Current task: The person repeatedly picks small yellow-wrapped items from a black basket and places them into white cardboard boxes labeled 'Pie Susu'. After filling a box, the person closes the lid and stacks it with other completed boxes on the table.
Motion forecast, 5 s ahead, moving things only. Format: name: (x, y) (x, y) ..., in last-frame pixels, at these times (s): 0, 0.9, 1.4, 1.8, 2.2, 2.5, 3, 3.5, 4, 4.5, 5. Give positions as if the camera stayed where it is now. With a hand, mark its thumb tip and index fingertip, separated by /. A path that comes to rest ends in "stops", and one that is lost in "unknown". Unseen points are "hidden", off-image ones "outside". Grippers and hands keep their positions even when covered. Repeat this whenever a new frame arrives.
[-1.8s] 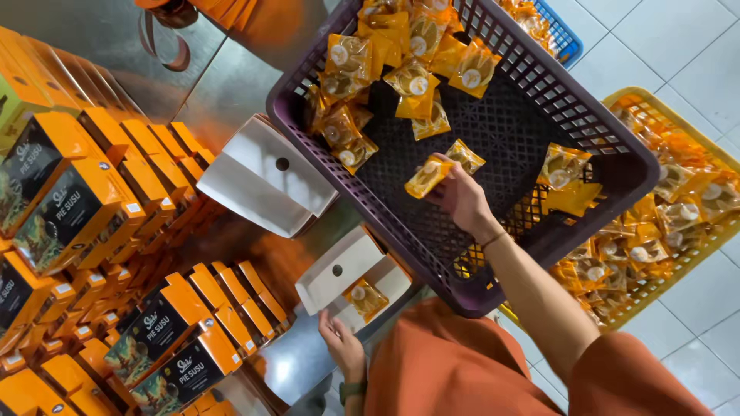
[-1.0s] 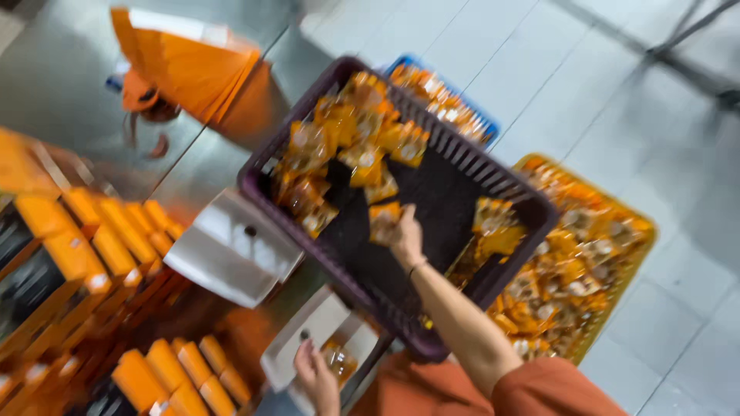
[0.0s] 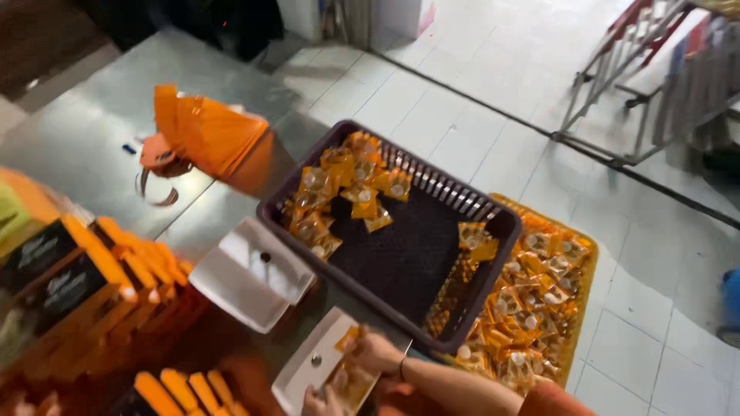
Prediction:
bunch of yellow-wrapped pies: (351, 343) (357, 364) (368, 359) stops
bunch of yellow-wrapped pies: (362, 200) (362, 200) (362, 200) (366, 198) (361, 200) (365, 259) (341, 375) outside outside outside outside
yellow-wrapped pie: (378, 217) (378, 217) (378, 217) (378, 217) (366, 227) (365, 233) stops
left hand: (325, 384)/(308, 390) (361, 394)/(323, 384) (352, 387)/(325, 392) (324, 415)/outside outside (358, 352)/(355, 342) (344, 381)/(335, 347) outside outside outside outside
right hand: (345, 360)/(353, 364) (355, 366)/(350, 355) (397, 266)/(394, 264) (378, 194)/(391, 201) (363, 203)/(368, 206) (374, 260)/(376, 243) (372, 367)/(368, 381) (308, 408)/(302, 409) outside/(333, 410) outside/(315, 405) outside/(315, 414)

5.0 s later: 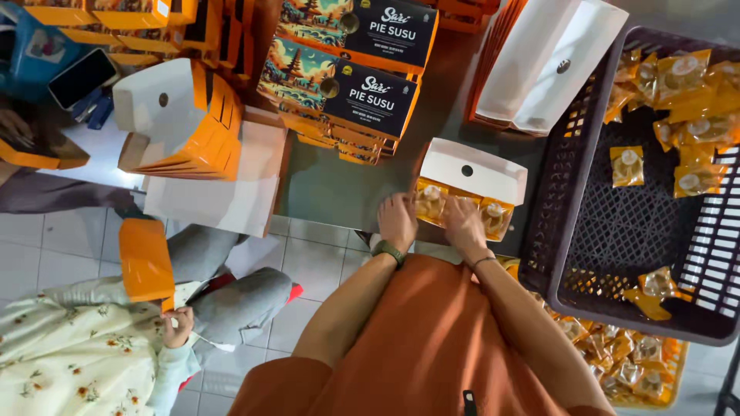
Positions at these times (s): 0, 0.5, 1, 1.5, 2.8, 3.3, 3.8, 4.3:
Pie Susu cardboard box: (468, 191) (468, 181) (462, 185) (450, 207) (440, 211) (445, 197) (303, 19) (310, 15)
left hand: (413, 211)/(407, 202) (434, 201)/(437, 198) (416, 192)/(394, 180) (418, 183)/(403, 191) (428, 208)/(438, 184) (437, 242)/(399, 191) (332, 82)/(281, 29) (339, 76)/(291, 23)
right hand: (445, 217)/(440, 196) (454, 226)/(462, 203) (516, 214)/(516, 193) (494, 222)/(485, 197) (462, 205)/(468, 199) (524, 221)/(555, 197) (429, 179)/(432, 155) (367, 138)/(373, 94)

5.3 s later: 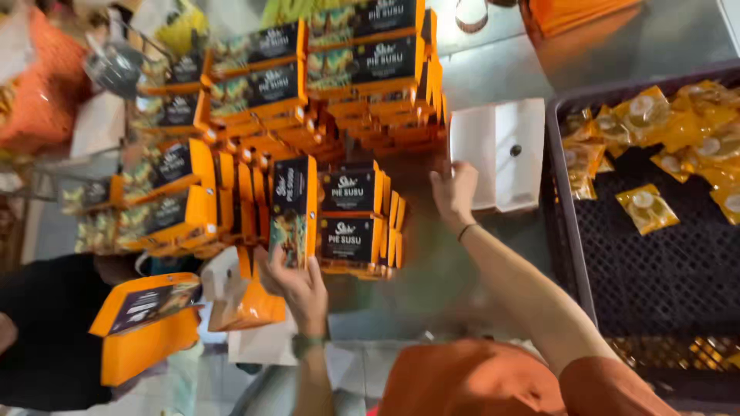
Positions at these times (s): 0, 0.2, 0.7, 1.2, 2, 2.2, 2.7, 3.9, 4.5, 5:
Pie Susu cardboard box: (497, 156) (495, 166) (480, 268) (483, 293) (483, 293) (483, 293) (483, 293) (483, 293) (483, 293) (493, 295)
bunch of yellow-wrapped pies: (582, 162) (582, 162) (582, 162) (582, 162) (618, 234) (599, 268) (589, 288) (488, 311) stops
left hand: (316, 262)/(280, 251) (355, 328)/(337, 319) (392, 328)/(396, 318) (437, 322)/(434, 311) (496, 306)/(488, 293) (565, 277)/(558, 259) (535, 280)/(539, 273) (491, 329)/(478, 301) (453, 318)/(439, 305) (467, 334)/(447, 321)
right hand: (430, 177)/(449, 169) (446, 178)/(458, 181) (489, 322)/(473, 316) (614, 198)/(608, 194) (626, 242)/(637, 230) (610, 282)/(619, 277) (650, 318)/(648, 311) (505, 309)/(504, 301) (588, 269)/(627, 248) (611, 180)/(611, 181)

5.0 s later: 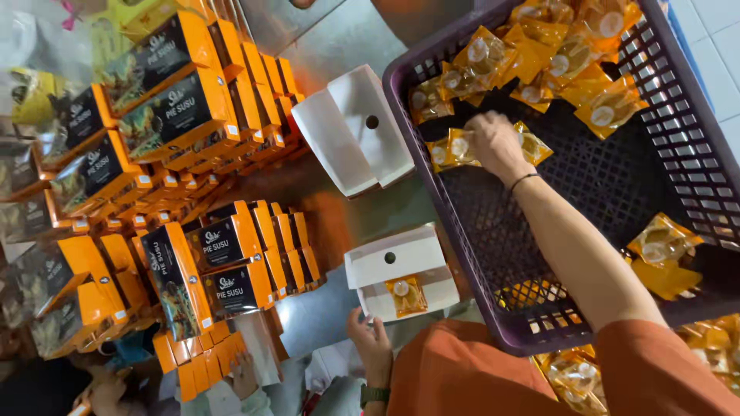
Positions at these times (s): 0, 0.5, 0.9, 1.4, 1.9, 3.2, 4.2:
bunch of yellow-wrapped pies: (466, 146) (486, 191) (431, 279) (421, 284) (423, 278) stops
yellow-wrapped pie: (531, 146) (531, 146) (531, 146) (531, 146) (521, 138) (508, 161) (381, 293)
left hand: (377, 325)/(360, 316) (378, 293)/(365, 283) (394, 306)/(379, 286) (393, 306)/(380, 284) (376, 303)/(373, 285) (463, 79)/(453, 87) (341, 306)/(338, 298)
right hand: (463, 136)/(467, 135) (485, 192)/(501, 188) (426, 282)/(433, 267) (418, 295)/(413, 283) (506, 178)/(497, 170) (520, 166)/(522, 175) (372, 290)/(390, 284)

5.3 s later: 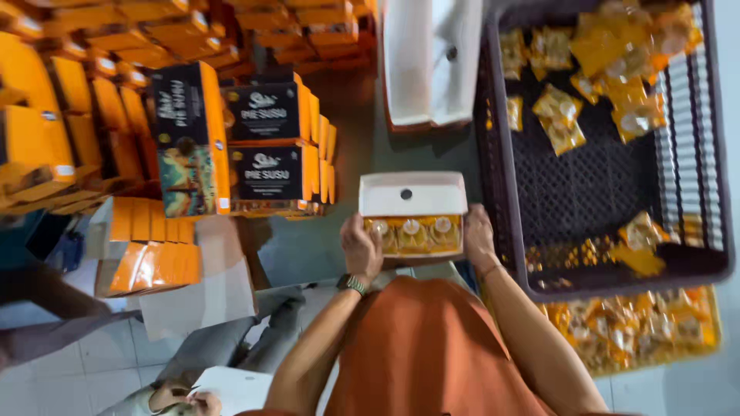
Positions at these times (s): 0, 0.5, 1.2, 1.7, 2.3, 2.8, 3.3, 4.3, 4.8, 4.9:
Pie Susu cardboard box: (413, 216) (406, 217) (404, 234) (401, 235) (375, 217) (259, 133) (256, 128) (258, 135) (250, 135) (250, 135)
left hand: (381, 233)/(360, 213) (351, 211)/(359, 214) (395, 248)/(381, 214) (386, 237)/(384, 209) (381, 268)/(340, 224) (294, 168)/(239, 143) (282, 150)/(237, 133) (276, 154)/(243, 131) (242, 296)/(250, 287) (247, 312)/(257, 305)
right hand: (459, 222)/(462, 206) (461, 182)/(453, 204) (428, 242)/(410, 224) (421, 235)/(412, 216) (497, 156)/(499, 154) (397, 126)/(400, 108) (345, 210)/(338, 190) (331, 222)/(314, 180) (389, 152)/(381, 138) (389, 132)/(388, 123)

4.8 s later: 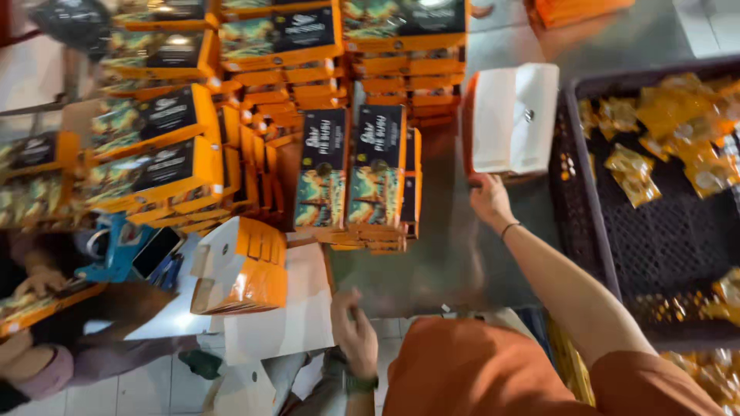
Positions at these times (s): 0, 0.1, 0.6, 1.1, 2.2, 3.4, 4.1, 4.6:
Pie Susu cardboard box: (513, 120) (515, 122) (513, 124) (480, 232) (491, 256) stops
bunch of yellow-wrapped pies: hidden hidden hidden (729, 110) outside (700, 206) (542, 246) (515, 271)
left hand: (352, 310)/(360, 302) (348, 330)/(357, 324) (370, 371)/(371, 363) (402, 309)/(415, 310) (442, 326)/(444, 326) (588, 207)/(585, 206) (471, 242)/(453, 234) (487, 299)/(474, 288)
right hand: (476, 193)/(468, 181) (476, 177)/(472, 170) (472, 146)/(469, 151) (504, 286)/(494, 282) (688, 133)/(692, 131) (645, 240)/(636, 232) (503, 249)/(503, 252) (491, 276)/(506, 282)

